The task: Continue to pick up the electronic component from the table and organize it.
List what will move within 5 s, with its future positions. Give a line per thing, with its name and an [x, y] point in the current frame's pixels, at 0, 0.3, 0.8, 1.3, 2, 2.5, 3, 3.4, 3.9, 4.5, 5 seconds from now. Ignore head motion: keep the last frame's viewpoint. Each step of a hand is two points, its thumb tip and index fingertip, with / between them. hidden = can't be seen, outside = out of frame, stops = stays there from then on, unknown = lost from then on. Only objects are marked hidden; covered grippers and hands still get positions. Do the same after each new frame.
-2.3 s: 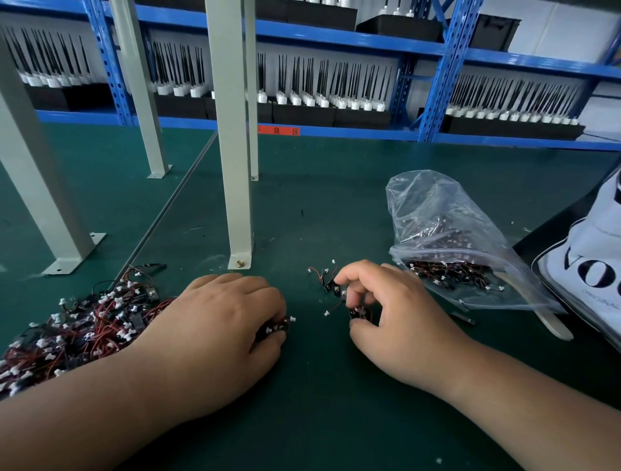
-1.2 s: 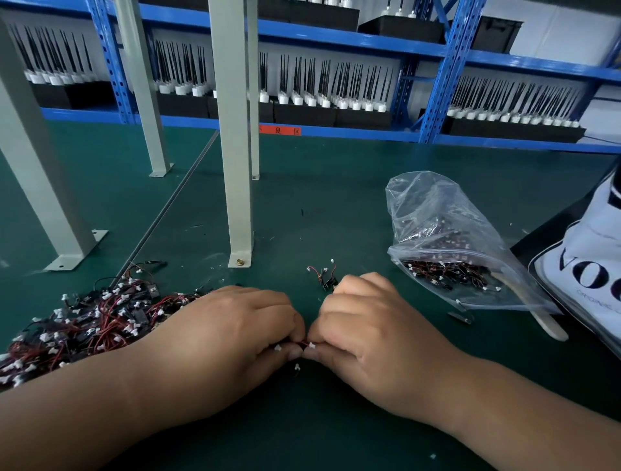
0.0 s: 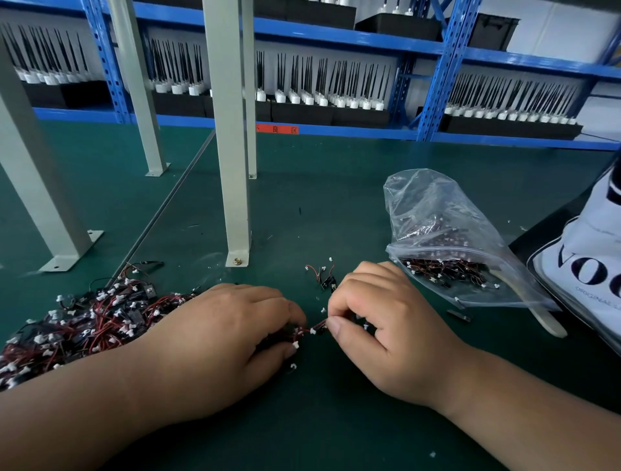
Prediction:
handful of tangled wired components: [284, 340] [280, 339] [288, 341] [286, 345] [283, 353] [283, 354] [287, 353] [288, 351] [286, 357] [282, 356] [281, 348]
small red-and-black wired component: [315, 328] [326, 323] [345, 292] [342, 312] hidden hidden hidden hidden hidden hidden hidden
small red-and-black wired component: hidden hidden hidden [311, 339] [313, 338] [320, 333] [323, 318] [330, 310] stops
small red-and-black wired component: hidden hidden hidden hidden hidden hidden hidden hidden [318, 301] [315, 300] [325, 290]
left hand: [296, 349]/[309, 329] [288, 347]/[294, 341] [274, 340]/[276, 344] [266, 326]/[278, 333] [305, 372]/[315, 345] [305, 372]/[322, 339] [303, 372]/[327, 331] [303, 369]/[327, 322] [304, 372]/[320, 343] [304, 369]/[331, 310] [300, 363]/[316, 313]
right hand: [333, 313]/[344, 323] [348, 298]/[357, 314] [362, 281]/[366, 294] [356, 299]/[356, 313] [318, 349]/[311, 327] [329, 319]/[325, 323] [333, 313]/[335, 319] [342, 296]/[341, 302] [351, 284]/[330, 274] [345, 290]/[329, 279] [356, 289]/[340, 282]

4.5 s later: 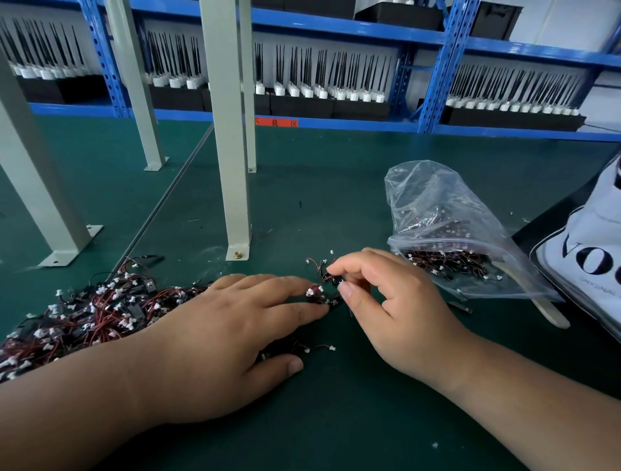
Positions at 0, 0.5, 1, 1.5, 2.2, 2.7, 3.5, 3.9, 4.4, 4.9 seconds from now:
handful of tangled wired components: [283, 348] [283, 340] [284, 340] [281, 336] [280, 339] [280, 341] [284, 339] [287, 338] [290, 335] [282, 340]
small red-and-black wired component: [316, 292] [326, 282] [334, 279] [321, 286] [318, 287] [314, 292] [335, 268] [308, 294] stops
small red-and-black wired component: hidden hidden hidden hidden hidden hidden hidden hidden [309, 332] [326, 323]
left hand: [305, 361]/[333, 302] [301, 355]/[317, 305] [299, 348]/[324, 297] [293, 327]/[302, 306] [273, 318]/[292, 312] [290, 313]/[290, 318] [303, 333]/[296, 338] [302, 329]/[294, 337] [300, 329]/[293, 333] [296, 339]/[295, 343]
right hand: [346, 282]/[330, 271] [357, 281]/[341, 274] [363, 286]/[346, 275] [354, 288]/[340, 270] [352, 270]/[340, 267] [340, 283]/[329, 278] [366, 267]/[351, 265] [367, 270]/[345, 261] [330, 286]/[332, 288] [343, 287]/[357, 308]

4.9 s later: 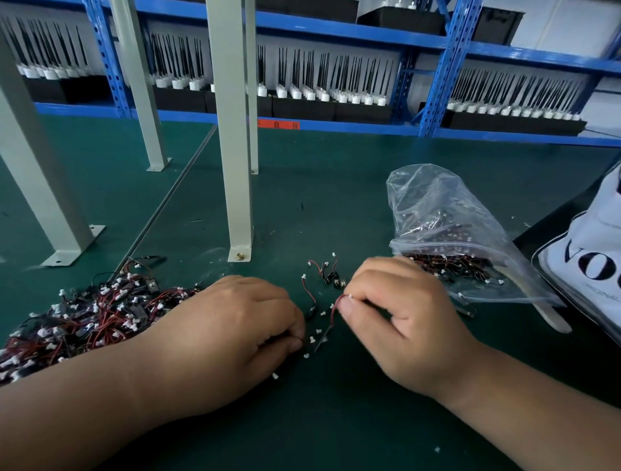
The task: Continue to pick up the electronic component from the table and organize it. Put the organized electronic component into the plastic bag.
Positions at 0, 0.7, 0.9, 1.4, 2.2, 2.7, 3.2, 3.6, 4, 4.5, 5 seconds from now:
small red-and-black wired component: [310, 296] [310, 296] [310, 296] [294, 293] hidden hidden hidden hidden hidden hidden hidden
small red-and-black wired component: [328, 325] [349, 285] [335, 286] [322, 292] [322, 292] hidden hidden hidden hidden hidden hidden
small bunch of sorted wired components: hidden [341, 291] [341, 291] [341, 291] [340, 292] [330, 294] [341, 291] [347, 290] [354, 293] [365, 299] [373, 302]
left hand: [297, 341]/[297, 345] [315, 359]/[313, 349] [314, 361]/[307, 355] [301, 358]/[301, 345] [306, 361]/[313, 302] [321, 370]/[314, 320] [318, 368]/[312, 331] [317, 367]/[314, 330] [316, 369]/[317, 328] [317, 369]/[318, 329] [303, 346]/[311, 326]
right hand: [345, 289]/[358, 310] [367, 266]/[373, 282] [359, 273]/[354, 276] [371, 268]/[356, 255] [330, 342]/[329, 247] [309, 311]/[295, 269] [326, 290]/[336, 294] [323, 293]/[345, 287] [330, 291]/[357, 302] [335, 295]/[368, 299] [341, 292]/[389, 311]

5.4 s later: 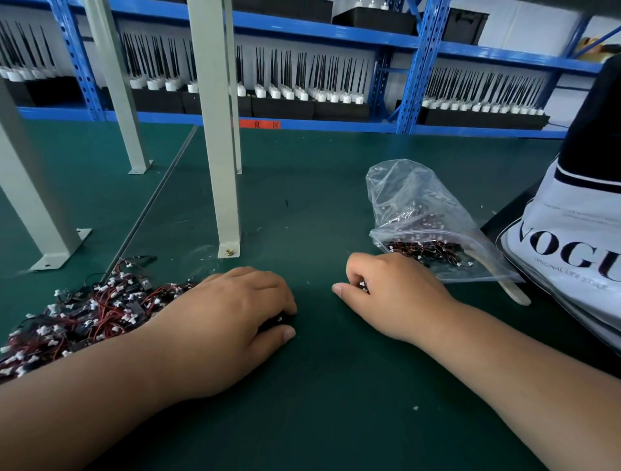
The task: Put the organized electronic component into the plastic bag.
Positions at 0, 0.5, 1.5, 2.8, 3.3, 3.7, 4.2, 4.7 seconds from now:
small bunch of sorted wired components: [363, 286] [368, 291] [434, 276] [421, 250] [419, 243] [407, 246] stops
left hand: [295, 327]/[299, 312] [294, 328]/[292, 315] [295, 329]/[297, 315] [298, 330]/[297, 316] [296, 330]/[296, 314] [287, 321]/[262, 316] [283, 318]/[249, 320] [283, 317]/[251, 319]
right hand: [333, 282]/[367, 287] [337, 286]/[384, 295] [425, 239]/[413, 251] [431, 243]/[426, 235] [412, 270]/[418, 282] [431, 257]/[424, 255] [394, 265]/[423, 278] [392, 253]/[420, 272]

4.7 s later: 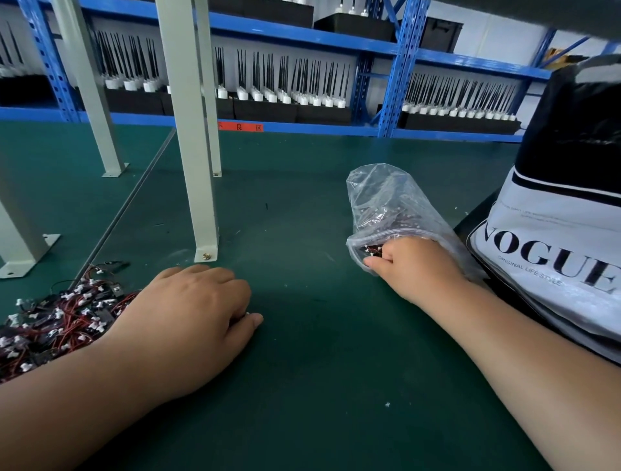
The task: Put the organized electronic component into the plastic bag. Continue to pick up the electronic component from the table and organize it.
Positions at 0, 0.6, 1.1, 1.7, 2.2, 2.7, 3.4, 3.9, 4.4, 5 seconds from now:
handful of tangled wired components: hidden hidden [257, 324] [273, 331] [259, 322] [261, 317] [253, 318] [257, 328] [265, 343] [265, 331]
small red-and-black wired component: hidden hidden hidden hidden [280, 319] [287, 309] [304, 289] [316, 267] [307, 269] [316, 265]
small red-and-black wired component: hidden hidden hidden hidden hidden hidden [288, 306] [287, 310] [293, 311] [279, 285]
small red-and-black wired component: hidden hidden hidden hidden hidden hidden hidden [292, 333] [290, 357] [287, 331]
left hand: [259, 320]/[226, 323] [259, 319]/[226, 322] [262, 330]/[271, 318] [263, 338]/[283, 333] [270, 324]/[271, 316] [262, 317]/[261, 320] [255, 317]/[253, 321] [264, 328]/[266, 331] [268, 343]/[266, 350] [268, 329]/[262, 334]
right hand: [369, 254]/[396, 272] [372, 259]/[399, 271] [380, 250]/[392, 248] [286, 323]/[275, 266] [288, 320]/[297, 321] [304, 308]/[312, 310] [325, 287]/[326, 287] [337, 271]/[326, 271] [317, 262]/[313, 278] [340, 284]/[310, 259]

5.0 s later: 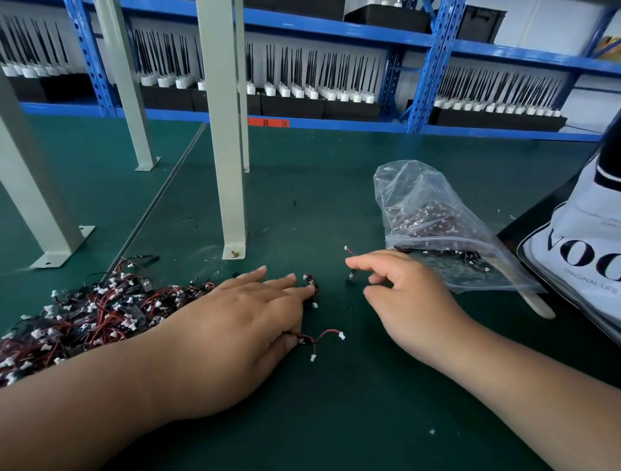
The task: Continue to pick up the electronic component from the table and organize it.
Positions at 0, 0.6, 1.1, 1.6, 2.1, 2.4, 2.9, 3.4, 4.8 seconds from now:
handful of tangled wired components: [296, 338] [297, 337] [298, 334] [299, 338] [300, 336] [301, 337] [302, 338] [299, 337] [282, 334]
small red-and-black wired component: [351, 268] [344, 261] [344, 261] [344, 261] [344, 261] [345, 258] [339, 263] stops
small red-and-black wired component: [311, 288] [311, 286] [307, 285] [312, 286] [336, 266] [335, 269] [325, 259] stops
small red-and-black wired component: [319, 339] [318, 338] [317, 335] [320, 342] [322, 338] [322, 339] [323, 340] [321, 339] [382, 260]
left hand: [300, 336]/[292, 341] [293, 343]/[289, 343] [294, 340]/[288, 338] [298, 335]/[292, 338] [298, 334]/[295, 337] [300, 334]/[295, 339] [300, 335]/[295, 340] [296, 335]/[296, 339] [305, 337]/[309, 323]
right hand: [374, 289]/[342, 261] [324, 319]/[303, 286] [328, 314]/[328, 277] [325, 326]/[313, 294] [331, 308]/[326, 256] [329, 300]/[329, 263] [339, 299]/[334, 279] [345, 286]/[342, 278] [388, 255]/[383, 246]

